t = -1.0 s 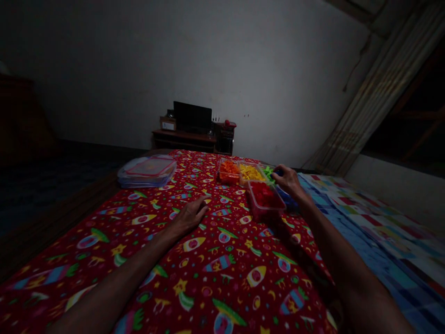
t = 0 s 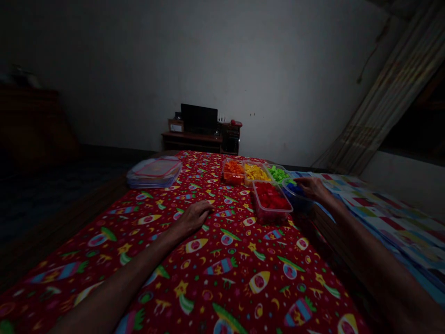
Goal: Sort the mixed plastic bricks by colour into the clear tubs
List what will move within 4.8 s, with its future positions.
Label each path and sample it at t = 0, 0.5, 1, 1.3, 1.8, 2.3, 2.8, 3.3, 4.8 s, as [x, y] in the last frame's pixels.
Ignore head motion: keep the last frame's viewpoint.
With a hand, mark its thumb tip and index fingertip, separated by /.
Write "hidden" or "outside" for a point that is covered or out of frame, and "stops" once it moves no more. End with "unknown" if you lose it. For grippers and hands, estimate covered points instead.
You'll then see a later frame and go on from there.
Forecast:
pink-rimmed rectangular lid: [157, 167] [157, 167] [157, 167] [162, 167] [175, 151] [233, 183] [264, 195] [269, 202] [269, 205]
clear tub of red bricks: [271, 201] [271, 201] [271, 201] [271, 201] [268, 198] [269, 204] [264, 211] [268, 215] [268, 214]
left hand: [209, 210]/[214, 212] [180, 184]/[186, 180] [160, 179]/[160, 182] [157, 170]/[157, 170] [162, 157]/[159, 160] [220, 188]/[218, 189] [260, 204]/[257, 207] [267, 214]/[254, 229] unknown
right hand: [297, 183]/[291, 184] [236, 230]/[231, 235] [224, 231]/[224, 236] [224, 234]/[224, 236] [277, 215]/[273, 217] [273, 219]/[271, 224] [289, 204]/[286, 215] [294, 214]/[293, 225] [250, 222]/[243, 225]

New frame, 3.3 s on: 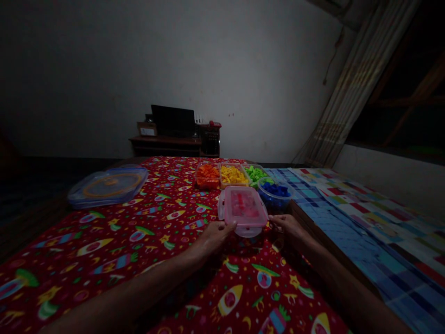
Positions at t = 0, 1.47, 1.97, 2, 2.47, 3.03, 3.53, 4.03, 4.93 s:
round yellow-rimmed lid: [111, 185] [111, 185] [114, 176] [114, 173] [234, 178] [275, 184] [274, 187] [285, 197] [284, 197]
right hand: [269, 217]/[270, 228] [214, 237]/[209, 241] [218, 237]/[211, 241] [219, 234]/[212, 237] [256, 175]/[251, 175] [290, 180]/[289, 184] [286, 184]/[288, 191] [296, 192]/[298, 196] [220, 182]/[219, 185]

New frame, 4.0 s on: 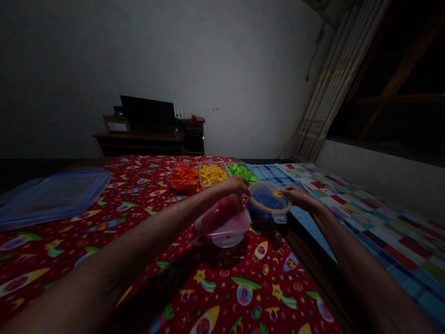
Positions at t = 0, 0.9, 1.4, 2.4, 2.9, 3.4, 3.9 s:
clear rectangular lid: hidden hidden [48, 195] [53, 197] [131, 146] [176, 183] [175, 182]
clear tub of orange bricks: [184, 179] [184, 179] [179, 182] [169, 195] [167, 193] [175, 194] [175, 194]
left hand: [251, 196]/[251, 191] [69, 220]/[82, 214] [71, 218]/[77, 213] [56, 205]/[54, 207] [101, 177]/[102, 163] [156, 190]/[158, 185] [155, 189]/[157, 196]
right hand: [280, 192]/[282, 195] [197, 185]/[197, 189] [180, 185]/[182, 187] [184, 191]/[188, 198] [174, 172]/[183, 186] [197, 187]/[197, 191] [196, 186]/[196, 189]

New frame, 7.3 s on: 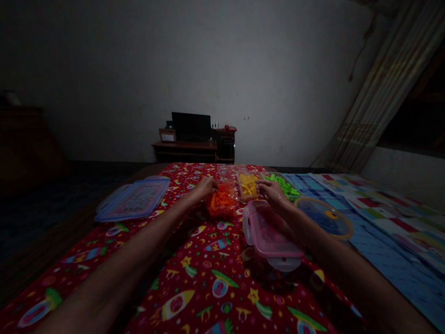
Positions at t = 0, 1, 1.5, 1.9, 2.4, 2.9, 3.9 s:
clear rectangular lid: [236, 181] [235, 185] [231, 186] [222, 194] stops
left hand: [215, 191]/[218, 192] [214, 196]/[215, 194] [209, 183]/[210, 188] [213, 190]/[215, 192] [212, 191]/[207, 197] [204, 190]/[200, 198] [208, 189]/[205, 189]
right hand: [258, 188]/[257, 184] [258, 190]/[255, 186] [252, 191]/[250, 190] [243, 197]/[240, 201] [242, 199]/[241, 199] [240, 196]/[240, 198] [240, 192]/[238, 197]

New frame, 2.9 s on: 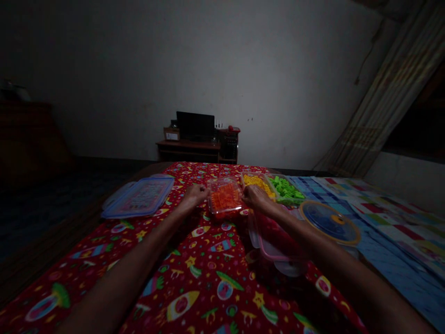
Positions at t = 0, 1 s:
left hand: [209, 190]/[205, 198] [214, 189]/[210, 189]

